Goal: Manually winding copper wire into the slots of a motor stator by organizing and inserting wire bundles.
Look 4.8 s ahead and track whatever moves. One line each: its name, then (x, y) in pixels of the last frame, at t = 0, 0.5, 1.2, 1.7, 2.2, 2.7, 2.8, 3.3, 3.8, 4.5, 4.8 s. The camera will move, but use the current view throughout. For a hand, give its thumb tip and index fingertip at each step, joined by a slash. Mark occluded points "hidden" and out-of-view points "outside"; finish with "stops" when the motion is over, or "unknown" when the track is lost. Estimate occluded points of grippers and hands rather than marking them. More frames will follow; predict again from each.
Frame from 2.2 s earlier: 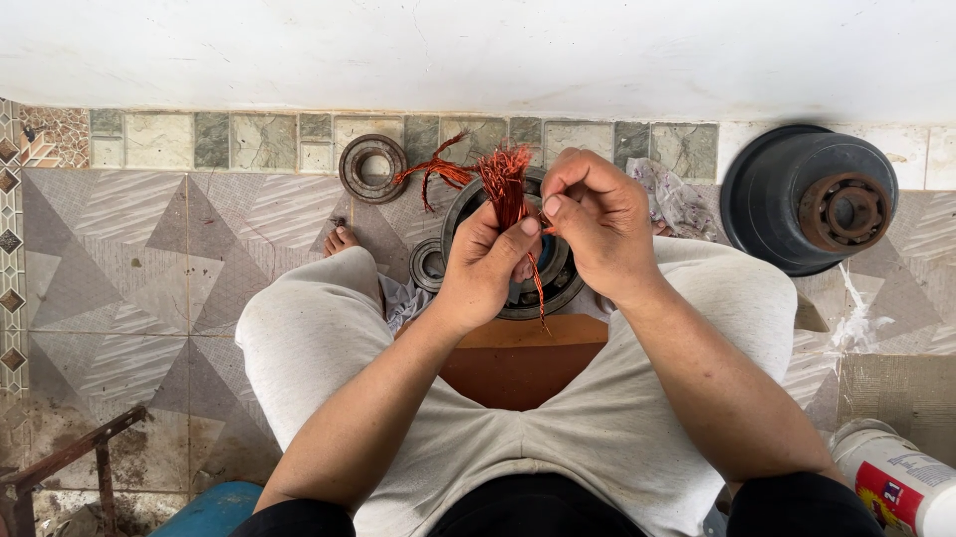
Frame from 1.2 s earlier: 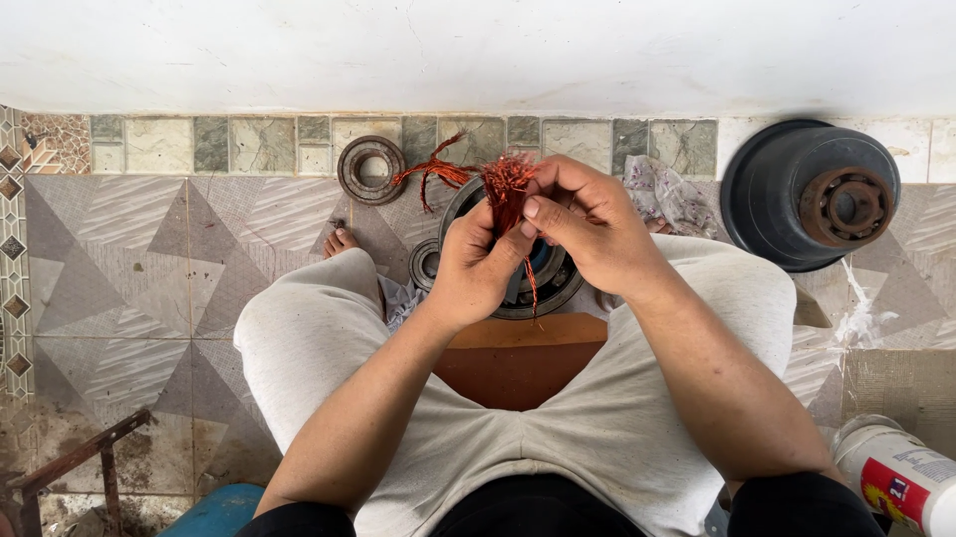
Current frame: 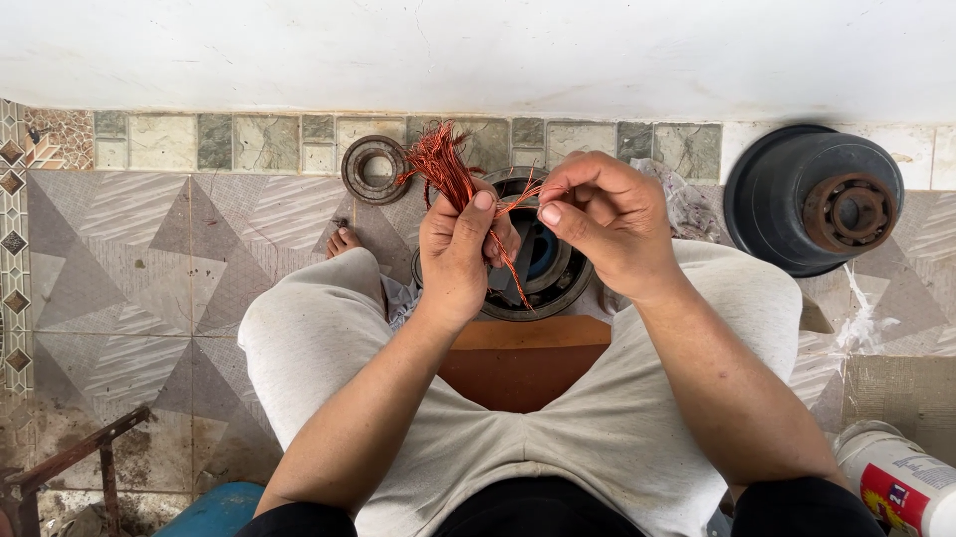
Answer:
large copper wire bundle: (459, 188) (460, 191) (450, 187) (442, 183) (450, 182) (450, 182) (443, 182) (435, 180) (439, 183) stops
left hand: (485, 198)/(496, 212) (490, 201)/(502, 213) (478, 193)/(492, 206) (469, 187)/(485, 197) (482, 194)/(493, 201) (476, 189)/(489, 195) (470, 185)/(486, 197) (465, 183)/(479, 196) (470, 188)/(484, 200) stops
right hand: (543, 206)/(547, 195) (569, 197)/(557, 198) (557, 181)/(570, 171) (547, 188)/(546, 192) (550, 175)/(543, 182) (552, 182)/(543, 189) (542, 191)/(536, 197) (543, 196)/(539, 188) (560, 185)/(550, 184) (568, 189)/(553, 179) (552, 203)/(538, 206)

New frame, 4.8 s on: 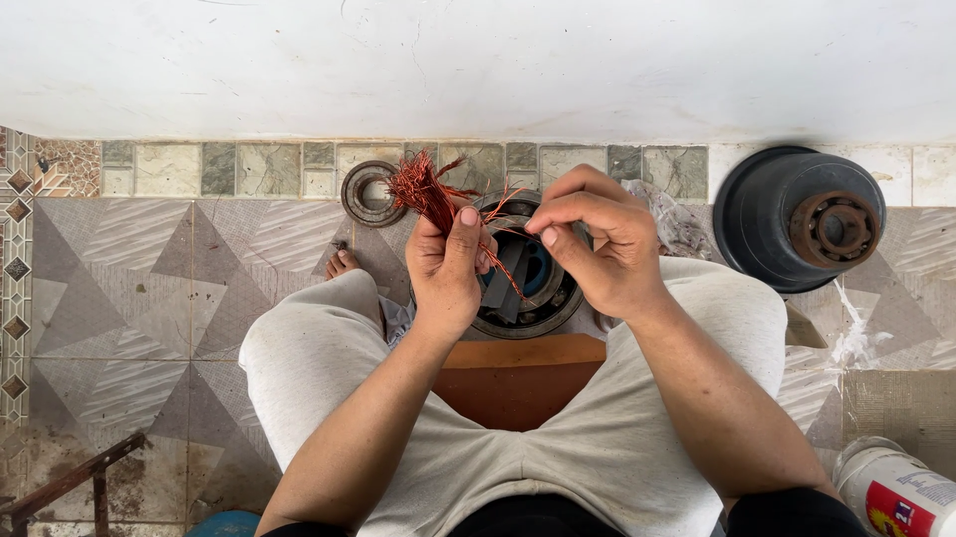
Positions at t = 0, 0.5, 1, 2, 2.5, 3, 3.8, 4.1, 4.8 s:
large copper wire bundle: (436, 207) (443, 210) (433, 204) (441, 207) (448, 211) (455, 211) (481, 208) stops
left hand: (468, 212)/(479, 221) (475, 217)/(486, 225) (464, 209)/(477, 222) (471, 212)/(481, 221) (482, 217)/(491, 226) (488, 221)/(497, 234) (500, 217)/(508, 235) (499, 212)/(507, 233) (500, 216)/(507, 226)
right hand: (540, 222)/(527, 225) (555, 213)/(540, 190) (552, 218)/(525, 218) (552, 215)/(538, 219) (549, 218)/(529, 190) (547, 222)/(533, 176) (514, 227)/(510, 218) (512, 226)/(513, 227) (510, 223)/(503, 212)

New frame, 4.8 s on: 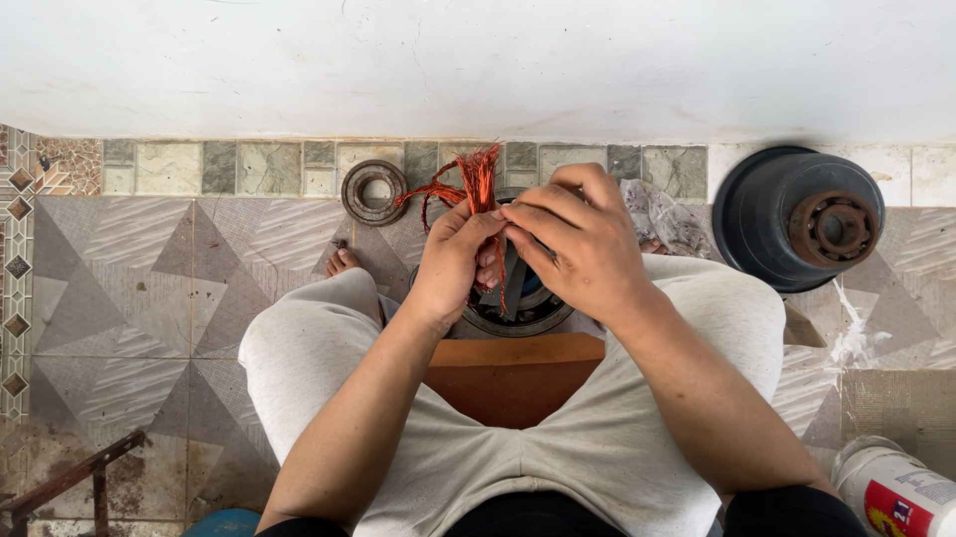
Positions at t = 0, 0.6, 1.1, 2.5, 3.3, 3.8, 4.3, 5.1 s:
large copper wire bundle: (481, 200) (487, 212) (475, 197) (469, 204) (455, 190) (457, 189) (450, 184) (434, 179)
left hand: (499, 212)/(507, 223) (509, 222)/(511, 237) (492, 205)/(506, 216) (482, 206)/(489, 219) (481, 196)/(484, 225) (478, 195)/(485, 223) (468, 191)/(483, 215) (455, 184)/(466, 208)
right hand: (509, 219)/(503, 208) (513, 226)/(510, 247) (501, 214)/(503, 210) (512, 213)/(524, 245) (508, 212)/(504, 232) (510, 214)/(516, 236) (519, 214)/(497, 186) (513, 211)/(513, 194)

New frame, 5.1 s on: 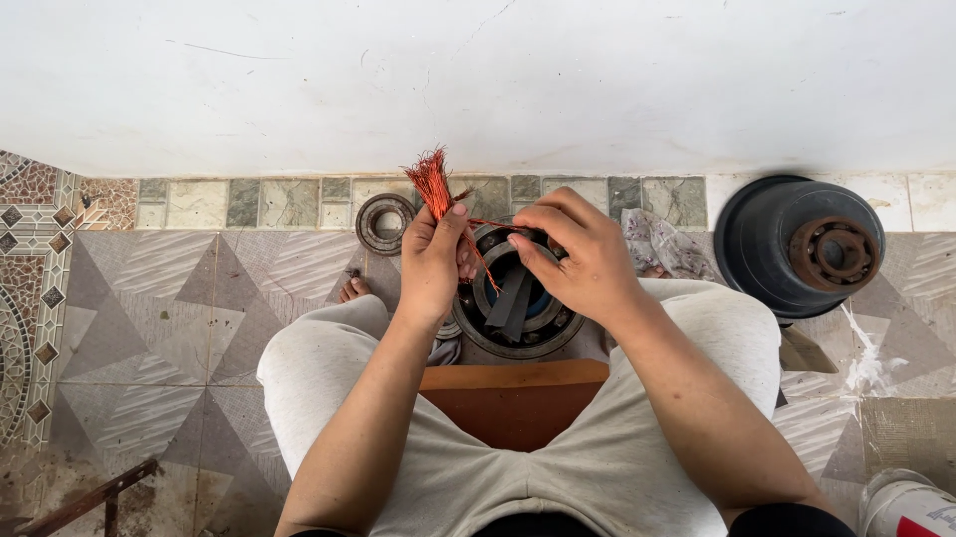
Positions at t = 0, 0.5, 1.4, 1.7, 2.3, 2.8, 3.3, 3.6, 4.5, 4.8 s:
large copper wire bundle: (441, 203) (445, 207) (508, 232) (511, 232) (516, 236) (503, 232) (501, 232) (499, 232) (489, 230) (498, 233)
left hand: (459, 208)/(470, 230) (463, 211)/(475, 222) (500, 241)/(525, 224) (510, 240)/(538, 241) (518, 242)/(533, 263) (501, 242)/(525, 250) (504, 241)/(523, 251) (505, 242)/(522, 253) (496, 237)/(515, 248) (502, 237)/(519, 245)
right hand: (511, 229)/(511, 214) (516, 224)/(519, 249) (520, 218)/(520, 221) (518, 221)/(527, 224) (533, 211)/(536, 220) (536, 221)/(543, 230) (537, 227)/(542, 224) (544, 226)/(530, 234) (527, 231)/(518, 220) (509, 231)/(510, 217)

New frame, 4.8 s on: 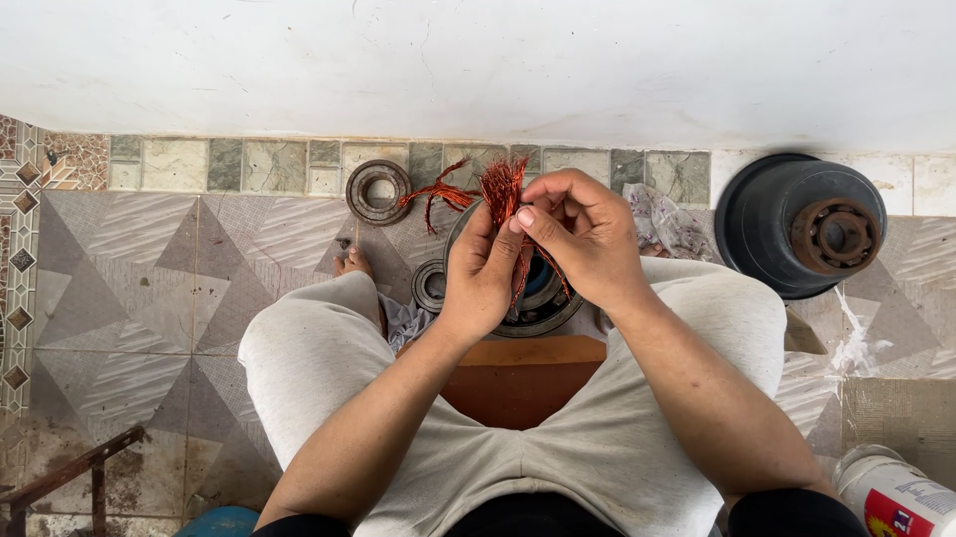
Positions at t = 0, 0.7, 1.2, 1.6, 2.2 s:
large copper wire bundle: (505, 210) (525, 217) (512, 211) (497, 201) (490, 197)
left hand: (509, 215)/(526, 224) (528, 223)/(544, 241) (514, 219)/(538, 229) (502, 212)/(525, 220) (499, 206)/(515, 219)
right hand: (518, 210)/(519, 193) (541, 204)/(553, 200) (539, 200)/(547, 198) (540, 204)/(544, 204) (529, 200)/(524, 222)

